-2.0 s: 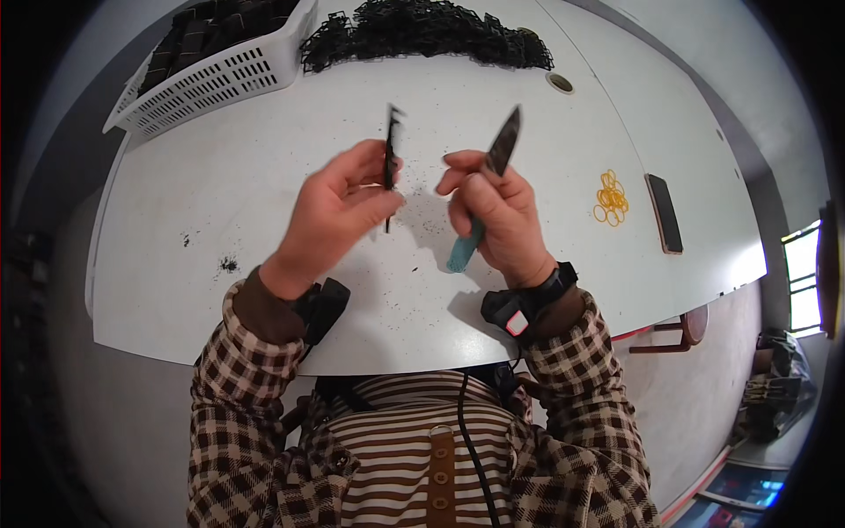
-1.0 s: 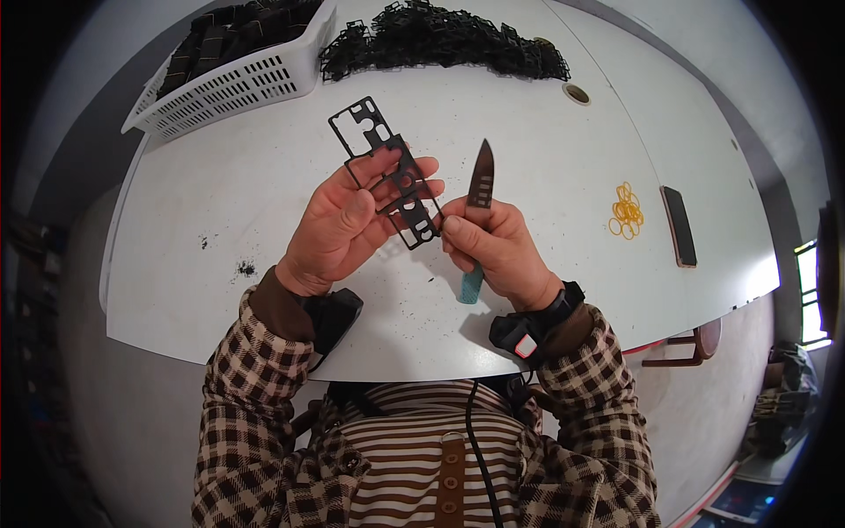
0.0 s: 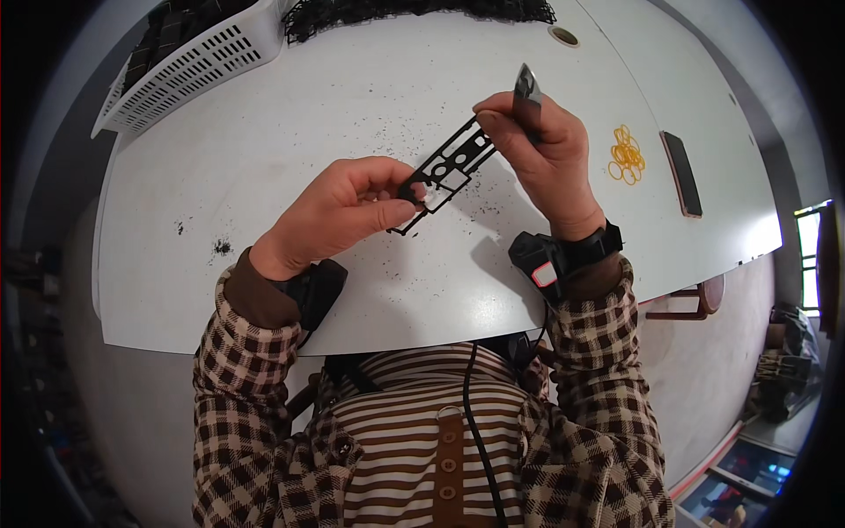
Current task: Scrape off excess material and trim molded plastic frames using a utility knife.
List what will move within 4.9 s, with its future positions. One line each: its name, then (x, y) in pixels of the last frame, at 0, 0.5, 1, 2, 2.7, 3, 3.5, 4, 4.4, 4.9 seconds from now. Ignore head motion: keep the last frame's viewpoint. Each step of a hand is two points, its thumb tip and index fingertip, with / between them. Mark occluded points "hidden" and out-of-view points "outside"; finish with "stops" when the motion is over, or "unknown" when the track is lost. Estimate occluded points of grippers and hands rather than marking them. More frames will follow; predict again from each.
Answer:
black plastic frame: (438, 172) (362, 95) (385, 133) (356, 280) (362, 268) (360, 270) (374, 282) (377, 291) (366, 270) (367, 273)
knife with teal handle: (527, 112) (490, 142) (456, 165) (491, 337) (471, 321) (459, 324) (464, 336) (453, 332) (465, 319) (410, 317)
left hand: (409, 209)/(424, 196) (354, 136)/(363, 115) (359, 159)/(369, 156) (379, 322)/(367, 307) (367, 310)/(359, 300) (370, 316)/(363, 306) (373, 324)/(368, 319) (369, 330)/(362, 328) (369, 314)/(361, 315) (364, 312)/(357, 312)
right hand: (488, 116)/(479, 106) (469, 113)/(458, 127) (447, 140)/(430, 146) (501, 362)/(484, 326) (495, 334)/(432, 315) (489, 338)/(423, 310) (492, 346)/(419, 324) (470, 343)/(400, 320) (485, 334)/(419, 307) (484, 338)/(416, 309)

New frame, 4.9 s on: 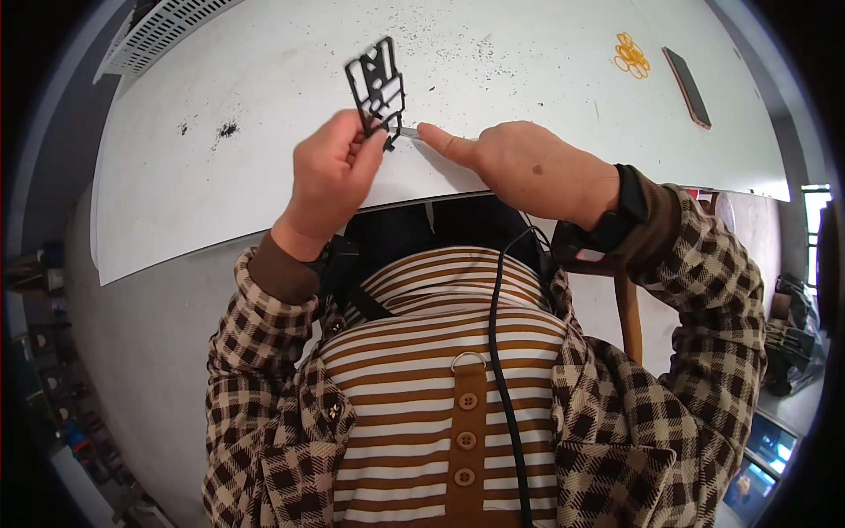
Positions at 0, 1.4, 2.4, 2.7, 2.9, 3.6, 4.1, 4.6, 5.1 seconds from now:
black plastic frame: (376, 92) (362, 88) (388, 86) (367, 81) (338, 76) (356, 79) (440, 136) (398, 126) (379, 136)
knife with teal handle: (417, 135) (468, 131) (430, 134) (467, 175) (480, 146) (498, 137) (550, 91) (549, 93) (468, 177)
left hand: (373, 131)/(366, 132) (378, 129)/(370, 132) (386, 129)/(375, 133) (379, 124)/(370, 127) (351, 103)/(348, 110) (368, 100)/(366, 105) (364, 98)/(345, 83) (358, 175)/(345, 141) (345, 144)/(345, 145)
right hand: (493, 161)/(423, 122) (500, 152)/(430, 116) (485, 164)/(431, 127) (473, 171)/(428, 144) (490, 154)/(447, 115) (471, 163)/(481, 88) (504, 112)/(515, 90) (527, 107)/(524, 88) (529, 227)/(487, 175)

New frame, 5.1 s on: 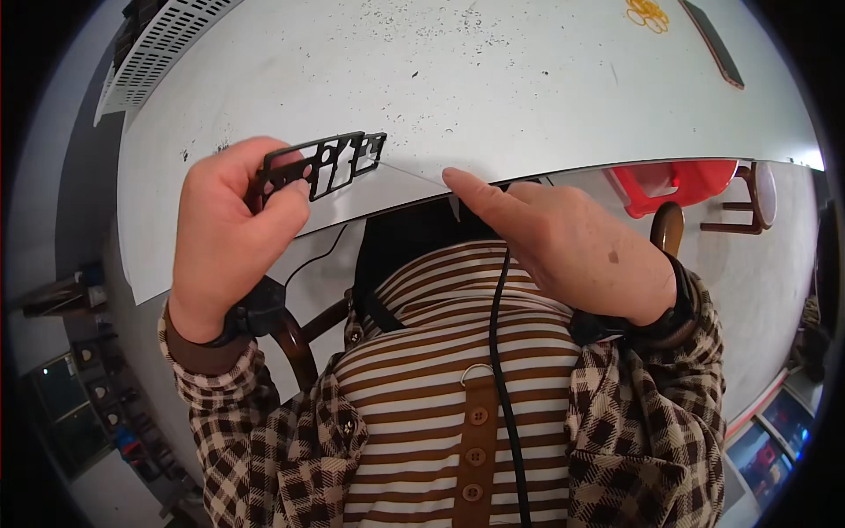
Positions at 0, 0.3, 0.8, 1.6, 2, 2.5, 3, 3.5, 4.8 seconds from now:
black plastic frame: (330, 164) (409, 77) (395, 79) (387, 82) (376, 79) (368, 92) (364, 101) (361, 100) (369, 93)
knife with teal handle: (442, 186) (447, 119) (461, 81) (489, 98) (438, 87) (479, 100) (433, 87) (442, 89) (454, 104)
left hand: (295, 182)/(297, 182) (384, 86)/(384, 76) (400, 90)/(376, 68) (387, 81)/(379, 68) (382, 80)/(370, 70) (376, 90)/(373, 85) (370, 97)/(370, 101) (367, 100)/(368, 98) (370, 93)/(365, 82)
right hand: (522, 233)/(461, 182) (525, 156)/(467, 111) (549, 136)/(487, 86) (526, 120)/(468, 92) (527, 124)/(468, 91) (507, 123)/(456, 85) (524, 130)/(456, 88) (532, 126)/(466, 87) (513, 125)/(504, 112)

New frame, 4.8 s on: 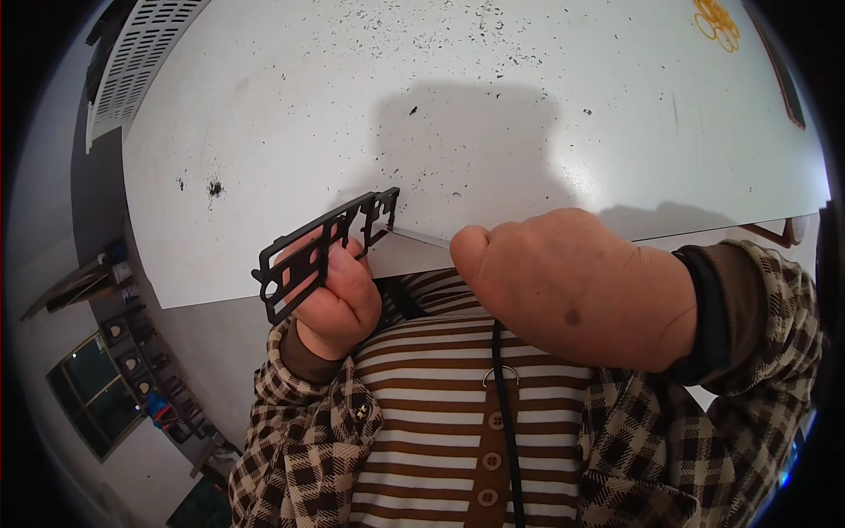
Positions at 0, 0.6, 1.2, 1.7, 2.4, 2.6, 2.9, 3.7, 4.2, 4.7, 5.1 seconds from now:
black plastic frame: (329, 247) (327, 246) (321, 226) (314, 227) (336, 236) (333, 244) (347, 254) (352, 250) (336, 253) (314, 243) (303, 246)
knife with teal handle: (444, 244) (439, 246) (479, 251) (480, 262) (458, 268) (455, 262) (458, 269) (492, 293) (466, 293) (470, 297) (479, 305)
left hand: (330, 248)/(323, 223) (333, 244)/(328, 223) (325, 236)/(328, 214) (317, 236)/(316, 215) (338, 244)/(339, 225) (340, 249)/(340, 230) (352, 257)/(349, 236) (351, 263)/(355, 247) (336, 266)/(343, 259) (322, 257)/(313, 237) (313, 264)/(306, 238)
right hand: (516, 283)/(507, 267) (509, 286)/(499, 270) (535, 280)/(539, 272) (528, 289)/(538, 282) (527, 298)/(520, 288) (529, 299)/(522, 286) (528, 307)/(518, 295) (528, 313)/(540, 308) (536, 333)/(510, 303) (549, 326)/(483, 284) (557, 343)/(502, 303)

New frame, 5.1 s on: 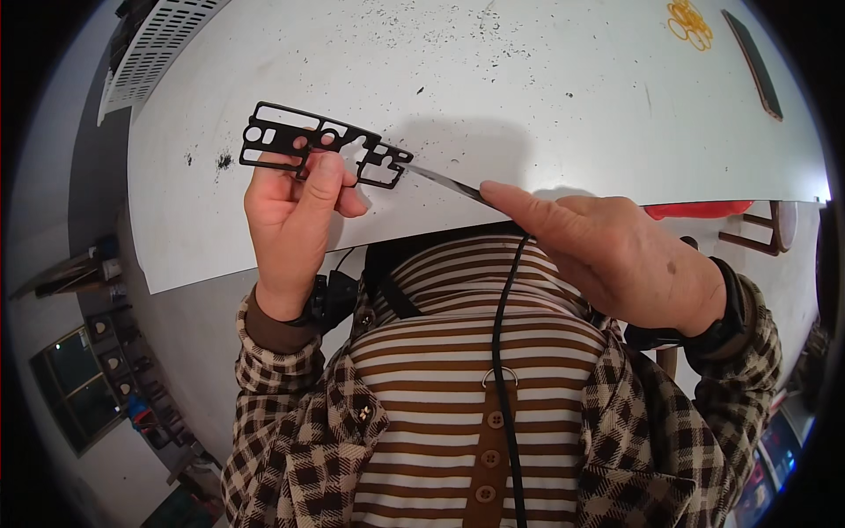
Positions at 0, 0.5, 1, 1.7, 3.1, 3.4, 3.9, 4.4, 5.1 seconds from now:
black plastic frame: (327, 147) (334, 164) (333, 181) (352, 165) (332, 185) (305, 211) (305, 245) (392, 176) (401, 161)
knife with teal handle: (481, 198) (462, 218) (439, 192) (438, 219) (483, 282) (541, 299) (439, 258) (398, 221) (459, 169)
left hand: (334, 159)/(330, 144) (362, 168)/(342, 151) (371, 182)/(360, 175) (375, 177)/(365, 173) (363, 204)/(347, 202) (337, 231)/(325, 220) (328, 292)/(312, 251) (400, 275)/(378, 244) (383, 219)/(362, 200)
right hand: (555, 244)/(502, 186) (533, 252)/(476, 202) (544, 247)/(459, 189) (506, 249)/(433, 192) (505, 300)/(452, 243) (544, 329)/(519, 268) (420, 299)/(439, 291) (393, 251)/(421, 244) (449, 193)/(455, 213)

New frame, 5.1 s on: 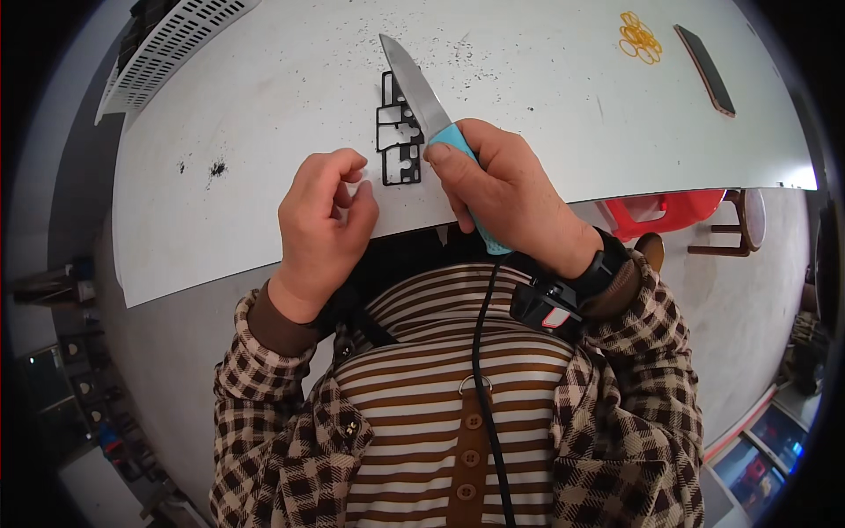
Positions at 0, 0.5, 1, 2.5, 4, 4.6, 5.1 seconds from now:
black plastic frame: (399, 127) (418, 113) (382, 116) (410, 96) (401, 89) (403, 88) (417, 86)
knife with teal handle: (444, 133) (482, 121) (478, 184) (486, 171) (452, 146) (463, 166) (465, 140)
left hand: (377, 188)/(362, 165) (404, 178)/(393, 149) (352, 169)/(349, 153) (379, 154)/(379, 141) (378, 143)/(376, 137) (379, 145)/(378, 138) (392, 142)/(389, 134)
right hand: (437, 149)/(441, 173) (477, 138)/(462, 151) (522, 224)/(487, 154) (525, 204)/(466, 159) (534, 191)/(477, 138) (520, 210)/(461, 162) (543, 187)/(494, 144)

